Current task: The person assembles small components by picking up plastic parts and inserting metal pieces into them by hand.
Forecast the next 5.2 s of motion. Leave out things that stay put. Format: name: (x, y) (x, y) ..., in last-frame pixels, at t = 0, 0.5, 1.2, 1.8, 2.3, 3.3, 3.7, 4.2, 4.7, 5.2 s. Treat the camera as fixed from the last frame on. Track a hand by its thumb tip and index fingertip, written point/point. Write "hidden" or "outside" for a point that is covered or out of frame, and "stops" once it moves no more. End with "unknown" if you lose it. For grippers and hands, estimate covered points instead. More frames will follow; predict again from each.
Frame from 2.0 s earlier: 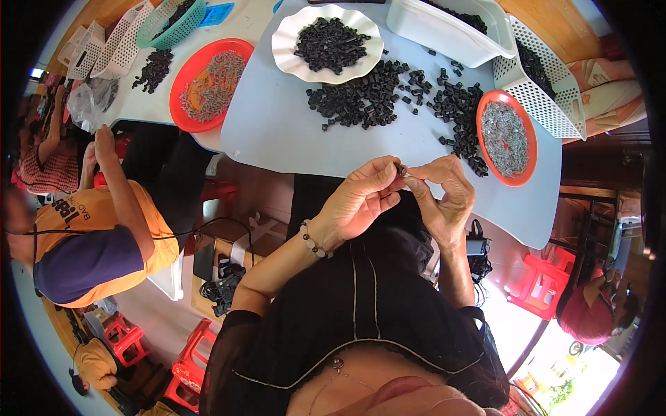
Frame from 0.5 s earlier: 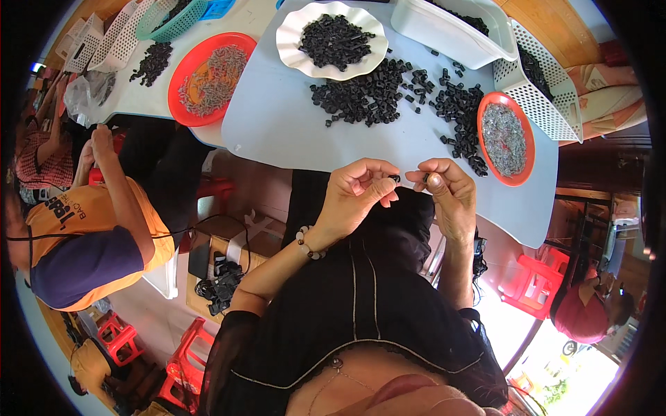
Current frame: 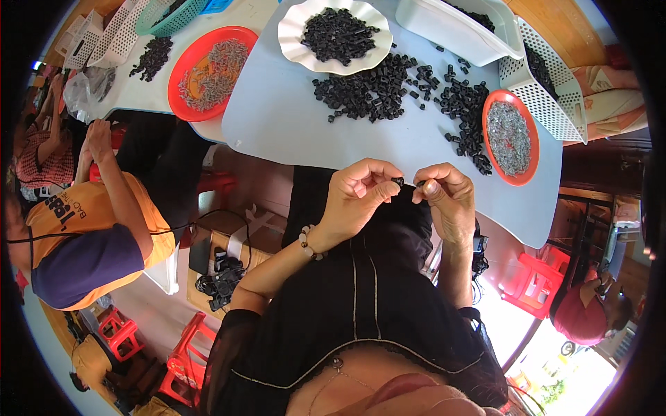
small black plastic part: (398, 182) (402, 187) (403, 191) (403, 194) (404, 185) (394, 165) (393, 172) (392, 177) (396, 186) (398, 192)
small black plastic sleeve: (421, 184) (413, 186) (410, 191) (407, 195) (410, 185) (399, 165) (400, 175) (405, 179) (405, 187) (405, 193)
left hand: (397, 186)/(399, 175) (401, 192)/(402, 179) (397, 192)/(398, 185) (394, 191)/(398, 186) (399, 186)/(403, 181) (389, 160)/(394, 160) (392, 176)/(397, 167) (390, 182)/(394, 172) (394, 191)/(401, 180) (396, 197)/(401, 188)
right hand: (427, 182)/(421, 176) (421, 184)/(416, 179) (418, 187)/(413, 191) (408, 189)/(411, 197) (418, 178)/(415, 185) (406, 163)/(404, 174) (411, 166)/(406, 180) (418, 172)/(414, 183) (416, 179)/(412, 188) (413, 186)/(411, 196)

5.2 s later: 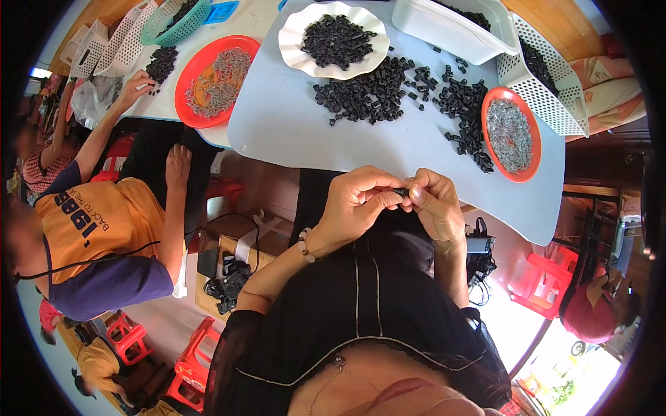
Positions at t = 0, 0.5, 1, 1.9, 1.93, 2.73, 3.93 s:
left hand: (397, 196)/(402, 187) (391, 198)/(401, 191) (391, 188)/(399, 182) (394, 188)/(396, 177) (393, 188)/(396, 176) (390, 191)/(391, 179) (379, 192)/(390, 188)
right hand: (414, 185)/(412, 195) (410, 194)/(412, 202) (408, 184)/(409, 191) (410, 181)/(409, 177) (410, 180)/(410, 176) (409, 180)/(405, 178) (394, 193)/(400, 201)

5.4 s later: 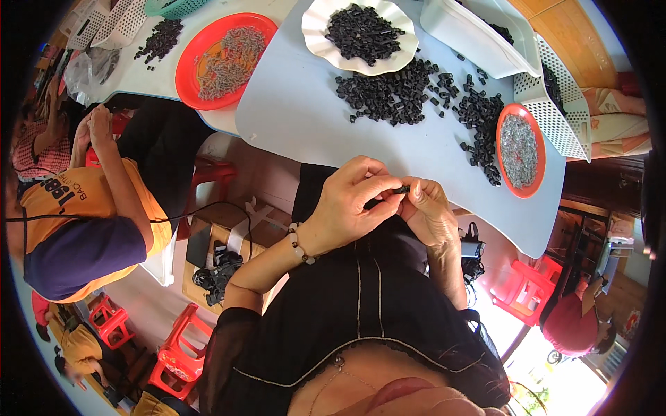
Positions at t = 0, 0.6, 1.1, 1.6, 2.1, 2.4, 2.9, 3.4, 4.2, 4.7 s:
small black plastic part: (398, 190) (383, 176) (389, 169) hidden hidden hidden hidden hidden hidden hidden
small black plastic sleeve: (405, 188) (389, 172) (395, 168) hidden hidden hidden hidden hidden hidden hidden
left hand: (396, 197)/(399, 183) (380, 184)/(380, 169) (389, 178)/(387, 160) (391, 164)/(386, 162) (389, 165)/(383, 163) (388, 164)/(385, 161) (386, 158)/(386, 150) (380, 156)/(381, 152) (371, 157)/(366, 150) (390, 163)/(387, 160)
right hand: (420, 182)/(390, 183) (403, 168)/(394, 170) (401, 167)/(402, 168) (568, 86)/(577, 84) (443, 109)/(446, 98) (441, 109)/(443, 100) (398, 163)/(393, 147) (448, 400)/(436, 410) (432, 180)/(427, 159) (452, 121)/(455, 114)

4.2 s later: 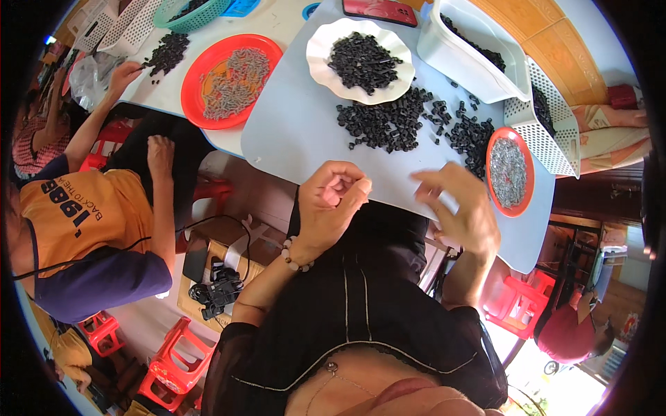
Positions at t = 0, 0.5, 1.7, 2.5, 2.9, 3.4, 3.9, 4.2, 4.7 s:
small black plastic part: hidden hidden (387, 195) (400, 202) (399, 201) (399, 201) hidden hidden hidden
small metal spring: hidden hidden hidden hidden (503, 155) (499, 146) (505, 153) (509, 158) (516, 167)
left hand: (369, 184)/(365, 177) (386, 189)/(383, 186) (380, 186)/(390, 194) (397, 198)/(403, 201) unknown
right hand: (424, 205)/(421, 186) (445, 147)/(447, 140) (435, 146)/(440, 141) (503, 162)/(506, 157) (505, 159)/(506, 155) (504, 148)/(504, 149) (514, 156)/(507, 163) (520, 164)/(512, 172) (522, 170)/(511, 171)

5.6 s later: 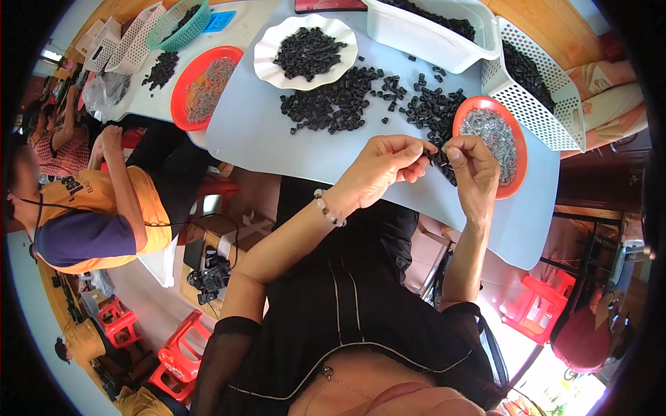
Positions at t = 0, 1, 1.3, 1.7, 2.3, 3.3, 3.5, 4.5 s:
small black plastic part: (427, 153) (372, 166) (365, 169) (364, 174) (359, 169) (354, 167) (357, 173) (353, 195)
small metal spring: (444, 150) (384, 168) (371, 171) (368, 173) hidden hidden hidden hidden
small black plastic sleeve: (385, 120) (385, 120) (385, 120) (385, 120) (385, 120) (387, 140) (377, 174) (366, 196)
left hand: (422, 146)/(433, 152) (369, 170)/(372, 162) (363, 173)/(366, 164) (363, 179)/(365, 171) (355, 172)/(359, 170) (352, 171)/(356, 164) (355, 180)/(357, 168) (350, 193)/(351, 188)
right hand: (450, 149)/(450, 147) (389, 166)/(394, 163) (382, 170)/(381, 166) (377, 176)/(381, 170) (393, 123)/(398, 116) (390, 136)/(392, 134) (380, 171)/(383, 167) (366, 196)/(368, 196)

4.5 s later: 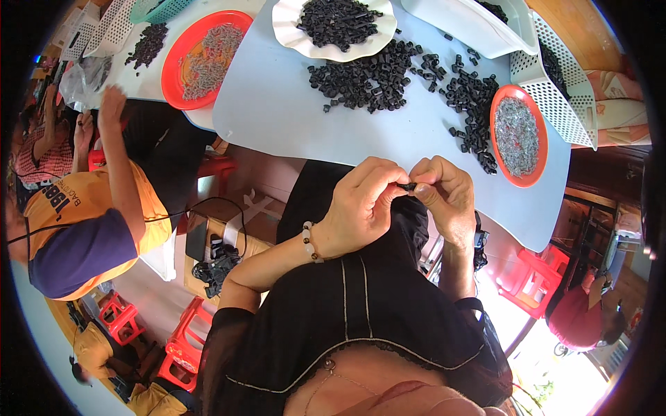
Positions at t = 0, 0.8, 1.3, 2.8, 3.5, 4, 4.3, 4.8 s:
small black plastic part: hidden hidden hidden hidden (410, 150) (410, 152) (407, 147) (425, 155)
small metal spring: hidden hidden hidden hidden hidden hidden (511, 126) (474, 145)
left hand: (398, 183)/(403, 179) (399, 185)/(407, 176) (398, 177)/(402, 169) (399, 157)/(397, 153) (401, 150)/(405, 146) (412, 159)/(415, 150) (411, 157)/(414, 144) (426, 162)/(428, 149)
right hand: (412, 186)/(415, 186) (424, 188)/(399, 178) (438, 170)/(402, 166) (456, 107)/(458, 99) (425, 155)/(421, 139) (512, 133)/(514, 130) (520, 129)/(523, 125) (482, 145)/(477, 139)

